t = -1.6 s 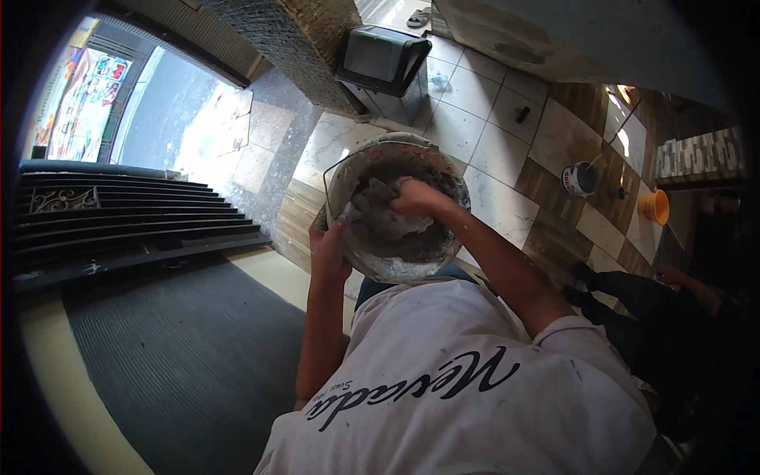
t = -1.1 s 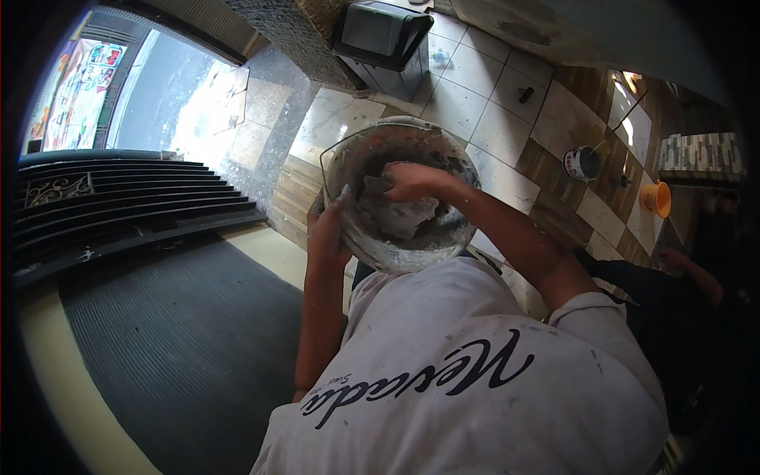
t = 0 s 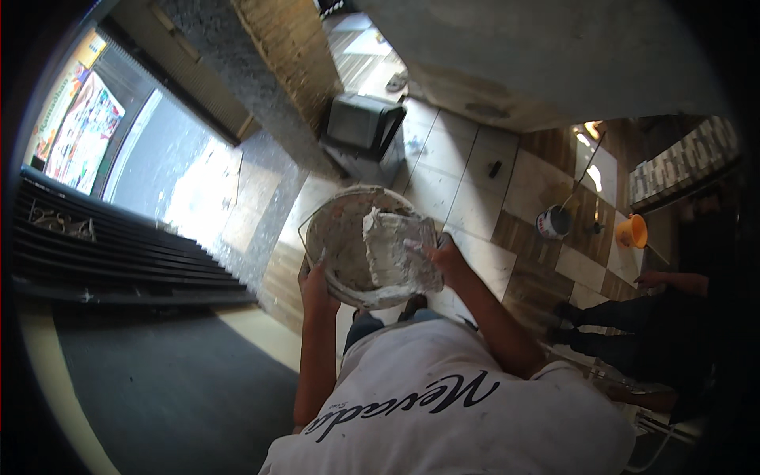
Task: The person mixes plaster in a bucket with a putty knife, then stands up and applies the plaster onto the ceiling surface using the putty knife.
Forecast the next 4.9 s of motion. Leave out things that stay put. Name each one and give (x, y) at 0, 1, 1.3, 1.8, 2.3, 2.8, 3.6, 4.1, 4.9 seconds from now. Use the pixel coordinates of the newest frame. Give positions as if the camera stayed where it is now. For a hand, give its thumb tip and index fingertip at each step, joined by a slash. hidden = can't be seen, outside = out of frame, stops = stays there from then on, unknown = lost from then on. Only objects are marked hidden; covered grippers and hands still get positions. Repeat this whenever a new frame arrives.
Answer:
plaster-stained bucket: (366, 247) (386, 207) (355, 232) (337, 249) (320, 252) (318, 269) (321, 257) (341, 250) (389, 260)
flat putty knife: (398, 249) (567, 99) (568, 87) (537, 59) (542, 27) (527, 87) (550, 2) (463, 86) (377, 251)
left hand: (324, 257)/(323, 244) (342, 209)/(347, 197) (315, 238)/(318, 222) (295, 259)/(302, 243) (278, 262)/(281, 243) (278, 271)/(282, 256) (279, 266)/(286, 252) (298, 250)/(302, 237) (345, 254)/(349, 241)
right hand: (410, 243)/(407, 234) (574, 100)/(579, 105) (574, 90)/(581, 97) (540, 56)/(540, 60) (543, 23)/(544, 26) (531, 87)/(533, 91) outside (491, 80)/(488, 74) (397, 256)/(398, 250)

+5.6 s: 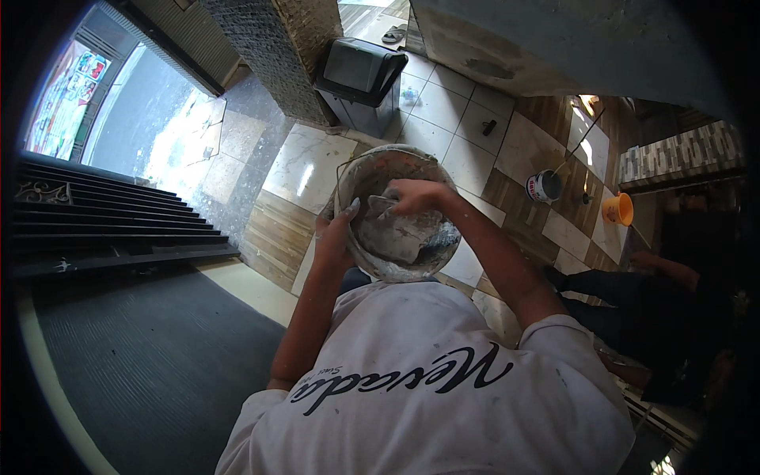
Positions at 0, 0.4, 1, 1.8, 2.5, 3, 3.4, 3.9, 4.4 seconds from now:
plaster-stained bucket: (398, 214) (385, 192) (393, 144) (288, 204) (298, 205) (291, 200) (290, 195) (296, 205) hidden
flat putty knife: (394, 226) (422, 203) (566, 54) (593, 1) (560, 53) outside (613, 31) (632, 30) (644, 7)
left hand: (352, 204)/(352, 194) (345, 193)/(347, 180) (339, 142)/(344, 132) (255, 212)/(256, 203) (248, 210)/(256, 200) (246, 209)/(254, 198) (245, 201)/(254, 190) (252, 212)/(260, 201) unknown
right hand: (391, 214)/(387, 207) (436, 189)/(433, 181) (579, 58)/(574, 57) outside (571, 49)/(568, 50) outside (623, 36)/(617, 34) (627, 23)/(628, 34) (643, 22)/(639, 20)

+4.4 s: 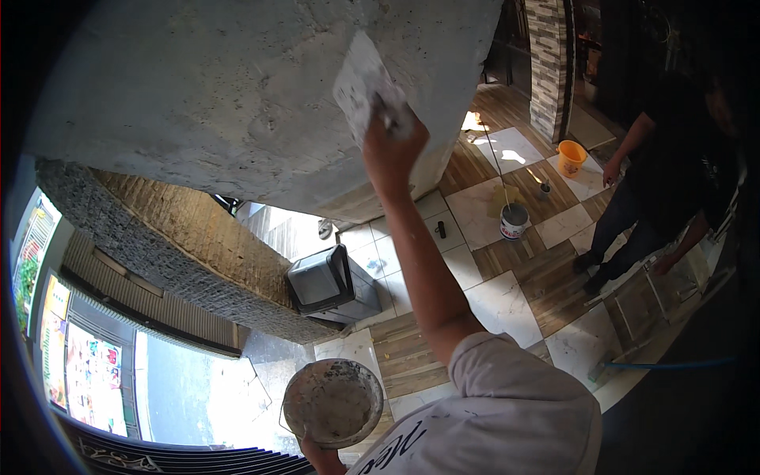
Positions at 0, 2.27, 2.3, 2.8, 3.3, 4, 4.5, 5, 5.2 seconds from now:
plaster-stained bucket: hidden hidden hidden hidden hidden hidden (318, 416) (335, 420) (321, 416)
flat putty knife: (368, 90) (293, 125) (314, 131) (376, 163) (275, 143) (340, 179) (223, 182) (302, 238) (291, 215)
right hand: (378, 104)/(378, 103) (272, 132)/(276, 118) (291, 138)/(299, 122) (373, 166)/(378, 167) (266, 152)/(273, 145) (339, 181)/(341, 184) (213, 183)/(228, 171) (305, 228)/(312, 221) (291, 203)/(302, 199)

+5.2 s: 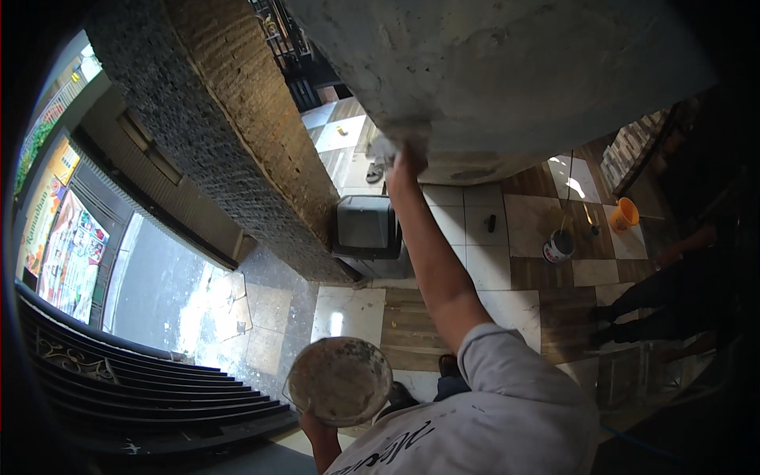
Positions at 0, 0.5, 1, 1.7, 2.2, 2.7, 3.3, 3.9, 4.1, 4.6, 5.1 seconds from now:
plaster-stained bucket: (340, 380) (311, 369) (312, 373) (311, 357) (314, 377) (302, 357) (315, 378) (313, 373) (316, 375) (338, 345) (350, 370)
flat putty knife: (392, 148) (384, 94) (412, 150) (448, 42) (409, 158) (329, 109) (381, 146) (352, 162) (361, 128) (362, 307) (372, 358)
left hand: (310, 398)/(309, 388) (281, 387)/(285, 377) (283, 385)/(287, 376) (281, 372)/(287, 362) (286, 393)/(288, 383) (277, 384)/(277, 373) (287, 400)/(290, 390) (284, 394)/(285, 383) (290, 397)/(290, 386) (308, 356)/(306, 344) (313, 371)/(315, 357)
right hand: (400, 136)/(409, 136) (399, 88)/(409, 88) (431, 132)/(445, 127) (445, 22)/(438, 18) (424, 148)/(429, 147) (341, 103)/(345, 112) (380, 143)/(384, 146) (357, 157)/(359, 161) (362, 125)/(363, 130) (360, 297)/(364, 286) (354, 356)/(354, 338)

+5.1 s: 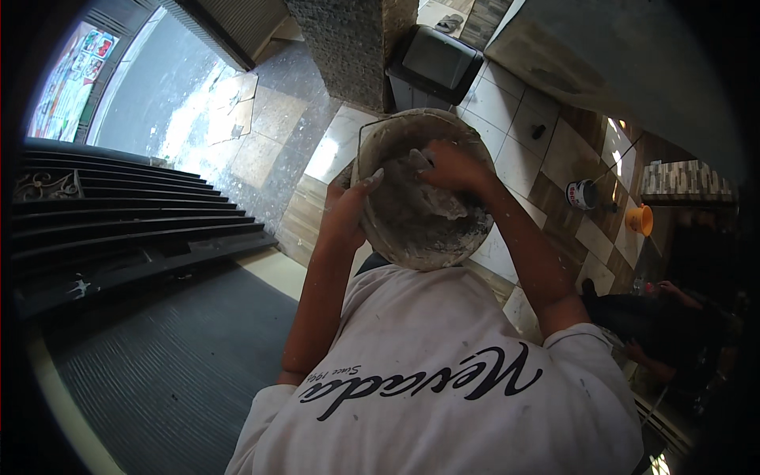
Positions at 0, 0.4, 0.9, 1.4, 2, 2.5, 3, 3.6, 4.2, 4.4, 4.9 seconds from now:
plaster-stained bucket: (424, 190) (404, 196) (411, 190) (418, 176) (426, 167) (423, 148) (409, 138) (288, 127) (312, 126) (314, 129) (300, 129)
flat putty knife: (433, 188) (388, 197) (395, 210) (418, 199) (411, 188) (478, 153) (519, 6) outside outside outside outside
left hand: (377, 175)/(376, 159) (357, 187)/(355, 175) (362, 181)/(362, 169) (371, 172)/(371, 163) (377, 168)/(372, 158) (382, 151)/(376, 138) (362, 136)/(364, 123) (250, 135)/(252, 123) (267, 133)/(272, 129) (267, 132)/(273, 128) (259, 135)/(266, 132)
right hand: (416, 177)/(419, 157) (394, 207)/(395, 192) (405, 202)/(400, 189) (396, 186)/(388, 176) (400, 162)/(394, 157) (501, 141)/(481, 128) (532, 12)/(521, 15) outside outside outside outside

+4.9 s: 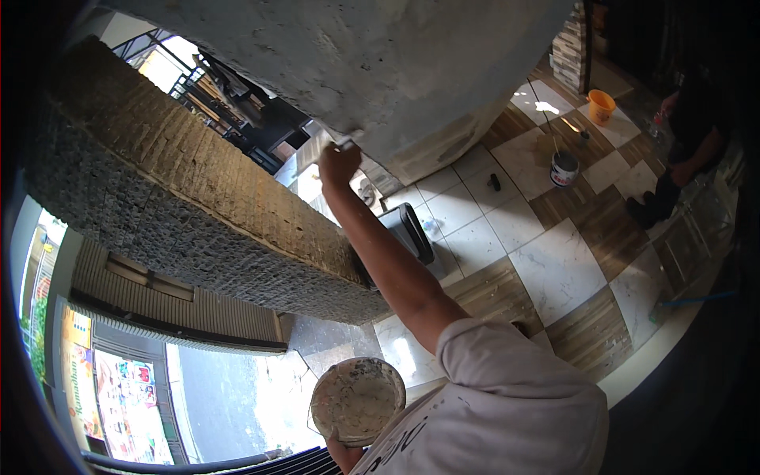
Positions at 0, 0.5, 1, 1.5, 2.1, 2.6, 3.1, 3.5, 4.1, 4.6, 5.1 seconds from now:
plaster-stained bucket: (359, 400) (362, 402) (357, 402) (358, 394) (357, 396) (376, 391) (377, 388) (382, 381) (408, 369) (397, 369) (389, 364)
flat putty knife: (336, 144) (363, 184) (353, 171) (337, 171) (366, 124) (404, 157) (392, 100) (412, 112) (381, 111) (463, 28) (443, 161)
left hand: (337, 425)/(340, 417) (337, 423)/(342, 416) (335, 424)/(340, 416) (338, 422)/(344, 415) (339, 423)/(347, 416) (347, 415)/(356, 408) (358, 416)/(350, 405) (356, 404)/(351, 393) (384, 395)/(381, 386) (371, 392)/(370, 381) (367, 391)/(362, 381)
right hand: (333, 142)/(340, 146) (367, 178)/(369, 175) (362, 178)/(363, 181) (343, 169)/(344, 173) (378, 107)/(379, 118) (411, 140)/(412, 142) (405, 79)/(402, 80) (441, 88)/(437, 77) (406, 107)/(398, 102) (490, 67)/(473, 46) (450, 156)/(455, 152)

